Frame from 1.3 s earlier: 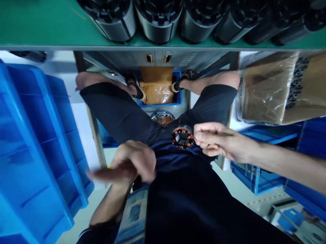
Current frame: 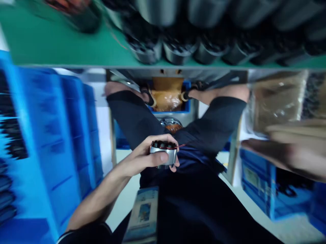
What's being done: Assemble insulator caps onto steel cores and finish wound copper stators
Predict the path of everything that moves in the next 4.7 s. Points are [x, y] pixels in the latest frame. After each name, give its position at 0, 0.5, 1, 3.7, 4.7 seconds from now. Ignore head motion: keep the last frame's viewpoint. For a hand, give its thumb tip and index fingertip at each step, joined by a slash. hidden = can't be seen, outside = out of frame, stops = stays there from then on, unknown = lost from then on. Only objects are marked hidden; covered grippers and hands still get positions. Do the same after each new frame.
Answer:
copper-wound stator: [164, 153] [110, 140] [54, 110] [100, 33] [100, 33]
copper-wound stator: hidden hidden outside [165, 125] [167, 124]
left hand: [170, 156]/[177, 151] [100, 142]/[119, 132] [86, 115]/[57, 94] [186, 156]/[175, 105] [196, 156]/[176, 106]

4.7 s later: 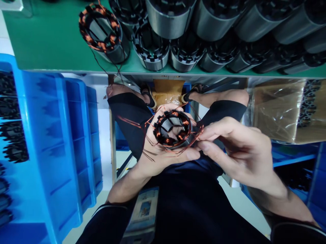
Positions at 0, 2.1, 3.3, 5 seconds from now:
copper-wound stator: [172, 130] [172, 151] [176, 140] [169, 156]
left hand: [202, 163]/[181, 113] [202, 174]/[183, 135] [175, 158]/[178, 122] [201, 170]/[182, 139]
right hand: [196, 145]/[196, 142] [205, 138]/[203, 135] [191, 154]/[192, 156] unknown

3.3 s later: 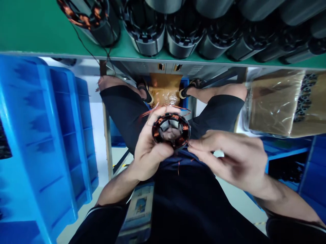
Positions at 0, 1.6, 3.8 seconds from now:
copper-wound stator: [171, 132] [164, 148] [191, 146]
left hand: [170, 150]/[174, 114] [198, 163]/[177, 130] unknown

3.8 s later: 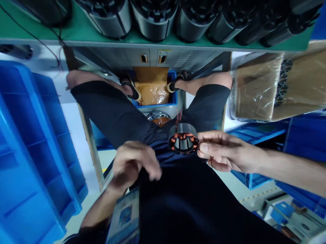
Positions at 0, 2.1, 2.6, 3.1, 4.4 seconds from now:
copper-wound stator: [183, 140] outside stops

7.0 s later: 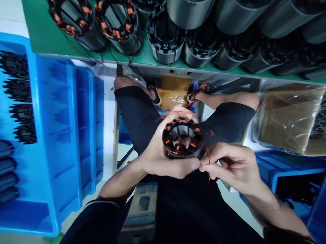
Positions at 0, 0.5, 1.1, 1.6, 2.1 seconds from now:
copper-wound stator: [182, 139] [196, 153] [200, 171] [179, 155] [186, 147]
left hand: [198, 175]/[194, 128] [220, 195]/[210, 136] [206, 203]/[231, 131] [210, 182]/[199, 136] [216, 176]/[198, 130]
right hand: [197, 168]/[204, 168] [190, 168]/[197, 164] [213, 163]/[222, 165] [217, 149]/[222, 136] [214, 166]/[210, 156]

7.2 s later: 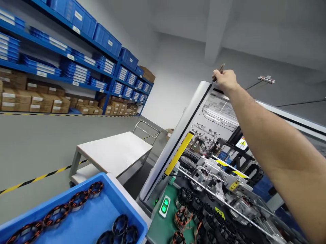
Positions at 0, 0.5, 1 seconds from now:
thin metal pick tool: [219, 73] [249, 243] hidden
right hand: [211, 64]/[209, 73] [244, 228]/[261, 239] unknown

